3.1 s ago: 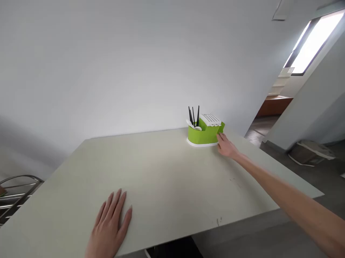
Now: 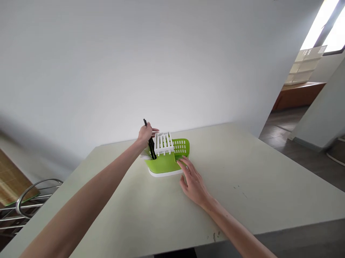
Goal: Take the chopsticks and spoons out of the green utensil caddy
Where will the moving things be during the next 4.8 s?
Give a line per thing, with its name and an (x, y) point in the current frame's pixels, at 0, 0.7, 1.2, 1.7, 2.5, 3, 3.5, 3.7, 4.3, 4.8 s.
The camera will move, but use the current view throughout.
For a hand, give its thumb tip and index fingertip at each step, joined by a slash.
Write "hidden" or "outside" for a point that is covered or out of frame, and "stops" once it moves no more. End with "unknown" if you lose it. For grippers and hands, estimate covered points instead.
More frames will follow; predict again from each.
bunch of black chopsticks: (150, 140) (86, 174) (95, 185) (93, 192) (90, 200) stops
left hand: (152, 121)/(153, 127) (93, 152)/(76, 168) (108, 165)/(97, 182) unknown

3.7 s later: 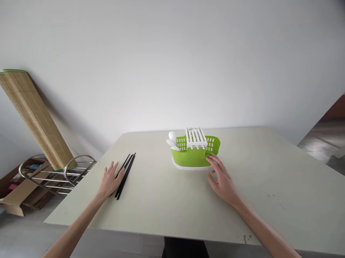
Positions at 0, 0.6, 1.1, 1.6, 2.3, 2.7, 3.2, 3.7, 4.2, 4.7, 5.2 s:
pair of white spoons: (174, 146) (174, 146) (178, 141) (181, 141) (160, 129) (139, 168) (142, 171) (149, 170) stops
single white spoon: (174, 139) (174, 139) (174, 139) (174, 139) (174, 139) (174, 139) (174, 139) (174, 139) (174, 139) (177, 137) (152, 172)
left hand: (124, 169)/(120, 163) (182, 150)/(168, 128) (183, 137)/(178, 134) (179, 136)/(174, 142) (145, 118)/(149, 128) (139, 153)/(132, 160) (149, 158)/(141, 162) (146, 163)/(140, 159) (178, 136)/(175, 130) (171, 123)/(172, 124) (160, 154)/(161, 154)

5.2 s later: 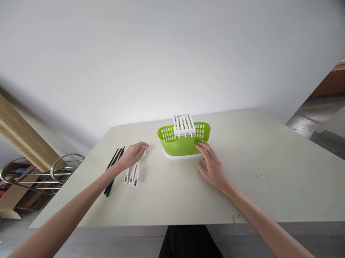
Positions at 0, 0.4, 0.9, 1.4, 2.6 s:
green utensil caddy: (184, 140) (184, 140) (184, 140) (184, 138) (131, 130)
single white spoon: (139, 167) (135, 175) (133, 172) stops
left hand: (147, 147)/(148, 147) (148, 156)/(149, 158) (146, 142)/(146, 141) (204, 140)/(205, 129) (127, 124)/(128, 118)
right hand: (202, 160)/(195, 145) (202, 160)/(195, 145) (202, 160)/(195, 146) (203, 160)/(197, 144) (201, 161)/(196, 156)

